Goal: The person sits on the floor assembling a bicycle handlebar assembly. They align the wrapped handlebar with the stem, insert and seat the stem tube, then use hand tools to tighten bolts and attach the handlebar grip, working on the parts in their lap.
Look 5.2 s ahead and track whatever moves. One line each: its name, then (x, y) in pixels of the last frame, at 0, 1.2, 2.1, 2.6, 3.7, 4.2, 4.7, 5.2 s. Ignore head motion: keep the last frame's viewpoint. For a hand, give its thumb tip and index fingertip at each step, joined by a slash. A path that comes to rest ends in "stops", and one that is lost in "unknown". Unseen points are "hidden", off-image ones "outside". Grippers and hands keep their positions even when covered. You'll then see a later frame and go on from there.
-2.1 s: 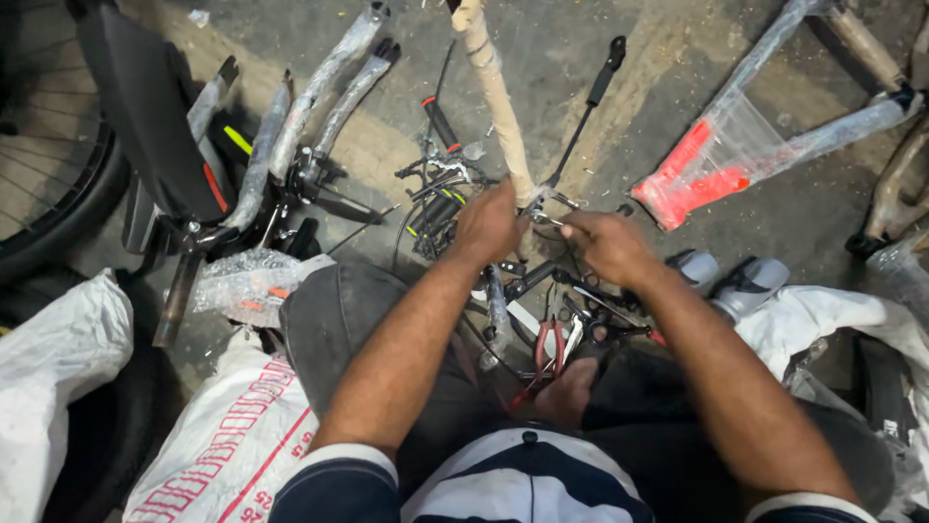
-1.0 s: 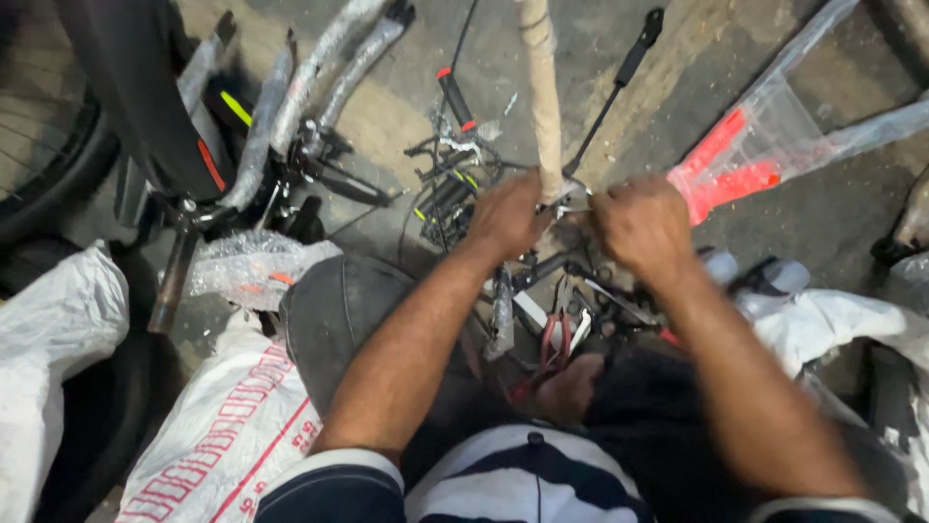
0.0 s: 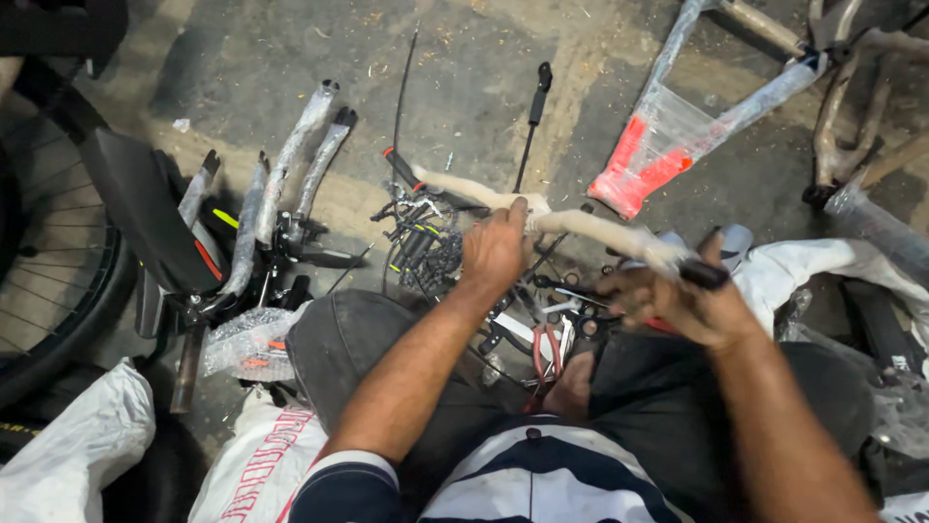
paper-wrapped handlebar with stem: (534, 214) (536, 204) (471, 215) (452, 239) (452, 230) (463, 219) (494, 226) (513, 225)
dark greasy rag: hidden hidden hidden (689, 492) (684, 515) (658, 455) hidden hidden
left hand: (533, 235)/(521, 200) (446, 191)/(433, 137) (486, 258)/(478, 233) (458, 232)/(451, 241) (449, 223)/(434, 235) (462, 209)/(439, 232) (507, 234)/(499, 221) (524, 246)/(513, 221)
right hand: (702, 245)/(614, 258) (611, 276)/(629, 273) (920, 382)/(920, 387) (716, 471)/(722, 477) (707, 502)/(698, 500) (632, 513)/(633, 515) outside unknown

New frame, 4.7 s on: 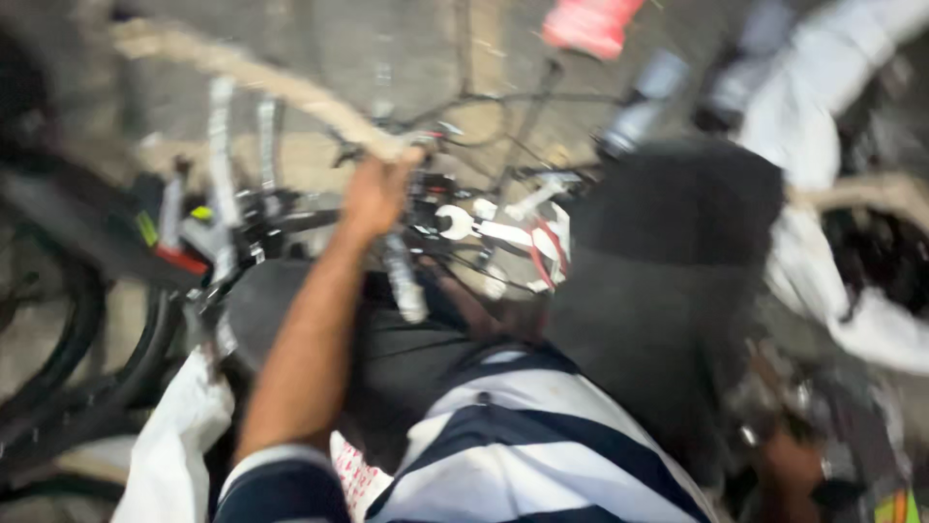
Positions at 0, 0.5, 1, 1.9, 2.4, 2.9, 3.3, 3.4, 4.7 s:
paper-wrapped handlebar with stem: (404, 151) (424, 142) (433, 133) (460, 130) (457, 133) (445, 152) (442, 145) (440, 142) (451, 137)
long offset ring spanner: hidden hidden (519, 161) (529, 160) (541, 120) (538, 160) (486, 177) (499, 197) (511, 183)
left hand: (416, 157)/(413, 142) (442, 164)/(426, 136) (442, 157)/(423, 135) (461, 159)/(449, 143) (461, 157)/(446, 139) (452, 171)/(439, 157) (446, 159)/(436, 146) (449, 157)/(434, 147) (459, 156)/(445, 150)

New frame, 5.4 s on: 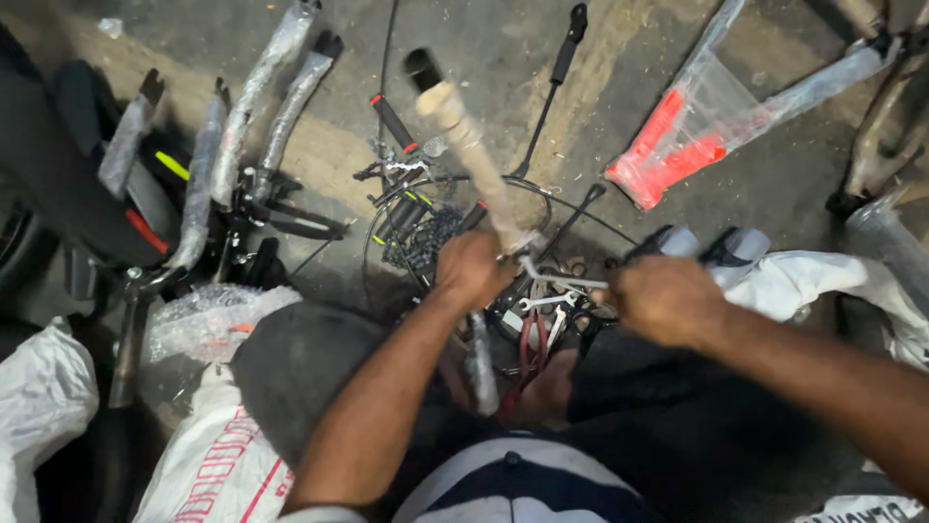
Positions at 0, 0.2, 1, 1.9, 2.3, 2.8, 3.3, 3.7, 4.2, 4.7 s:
paper-wrapped handlebar with stem: (515, 241) (491, 255) (520, 238) (487, 251) (508, 238) (520, 254) (524, 243) (537, 248) (534, 267) (519, 243)
long offset ring spanner: (607, 285) (576, 307) (618, 284) (521, 290) (588, 301) (612, 296) (561, 302) (634, 281) (629, 315) (573, 314)
left hand: (518, 266)/(499, 256) (501, 279)/(492, 265) (522, 259)/(504, 243) (493, 273)/(478, 268) (510, 259)/(490, 247) (521, 278)/(509, 259) (525, 267)/(514, 245) (528, 268)/(522, 248) (530, 289)/(519, 271) (519, 263)/(508, 245)
right hand: (601, 305)/(628, 303) (552, 312)/(574, 313) (547, 294)/(561, 281) (485, 278)/(493, 265) (551, 304)/(547, 285) (551, 302)/(580, 297) (521, 289)/(537, 276) (567, 292)/(575, 286) (559, 316)/(572, 310) (530, 300)/(546, 293)

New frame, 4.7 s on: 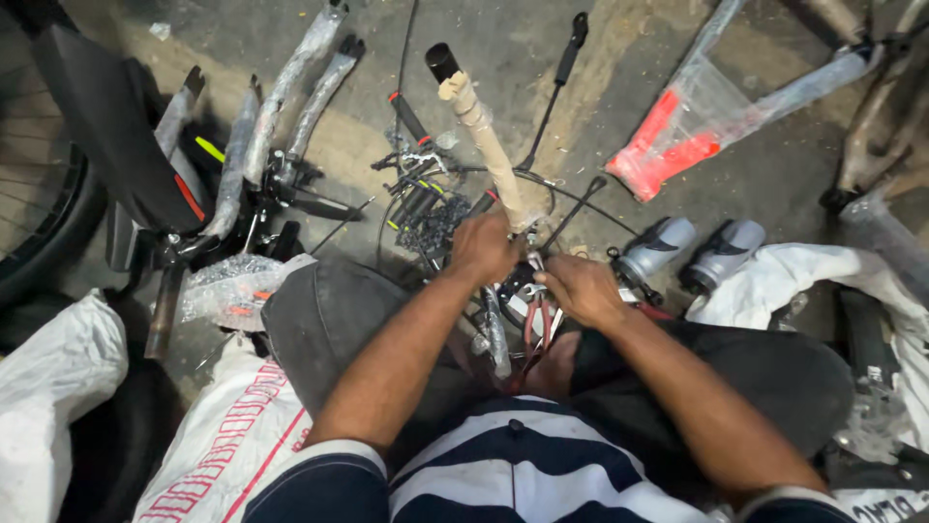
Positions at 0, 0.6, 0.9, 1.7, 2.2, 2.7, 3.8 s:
paper-wrapped handlebar with stem: (523, 221) (536, 230) (535, 230) (512, 208) (620, 179) (736, 241) (661, 139)
long offset ring spanner: (573, 285) (630, 255) (633, 254) (597, 280) hidden hidden hidden
left hand: (523, 239)/(512, 223) (524, 248)/(522, 236) (534, 248)/(524, 239) (525, 225)/(504, 206) (637, 231)/(623, 179) (512, 211)/(501, 132) (585, 210)/(563, 200)
right hand: (533, 271)/(548, 266) (569, 272)/(577, 273) (564, 267)/(573, 268) (537, 302)/(548, 293) (642, 227)/(586, 206) (727, 233)/(691, 226) (727, 209)/(682, 170)

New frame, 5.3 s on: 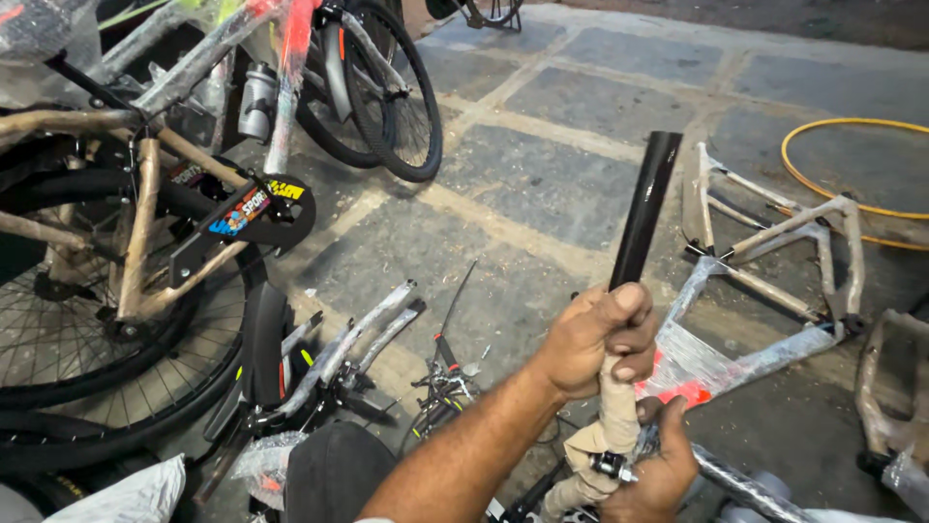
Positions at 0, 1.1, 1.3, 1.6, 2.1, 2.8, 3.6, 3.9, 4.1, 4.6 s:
paper-wrapped handlebar with stem: (610, 447) (560, 411) (577, 421) (624, 418) (628, 443) (628, 445) (625, 447) (621, 449) (617, 455) (600, 460)
left hand: (625, 291)/(626, 322) (519, 410)/(532, 394) (544, 403)/(559, 386) (495, 411)/(484, 359) (496, 407)/(499, 380) (484, 401)/(492, 376) (485, 360)/(482, 354) (488, 395)/(481, 387) (478, 392)/(475, 388) (531, 458)/(533, 435)
right hand: (685, 406)/(647, 417) (581, 477)/(612, 423) (557, 445)/(583, 406) (601, 437)/(612, 407) (623, 437)/(619, 417) (626, 438)/(624, 418) (615, 442)/(614, 428) (609, 449)/(615, 425) (589, 459)/(603, 432) (572, 464)/(586, 441)

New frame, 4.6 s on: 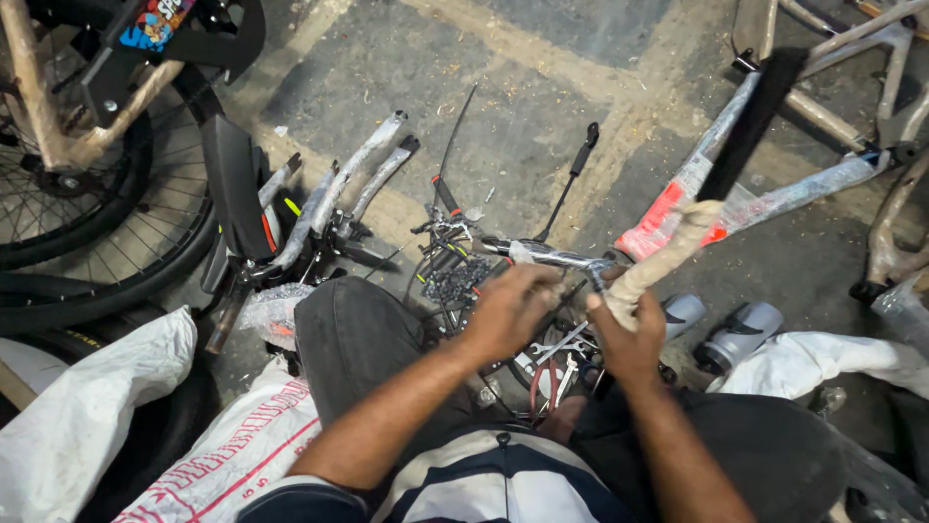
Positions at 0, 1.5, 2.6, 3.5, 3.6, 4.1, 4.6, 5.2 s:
paper-wrapped handlebar with stem: (621, 295) (637, 298) (650, 294) (621, 310) (617, 308) (642, 299) stops
left hand: (551, 295)/(554, 273) (560, 245)/(568, 250) (543, 278)/(551, 261) (538, 300)/(516, 297) (530, 298)/(516, 293) (528, 368)/(544, 352) (530, 267)/(529, 276) (550, 291)/(545, 288)
right hand: (591, 299)/(608, 276) (622, 300)/(621, 288) (653, 286)/(640, 273) (618, 310)/(605, 299) (609, 307)/(598, 297) (632, 293)/(629, 283) stops

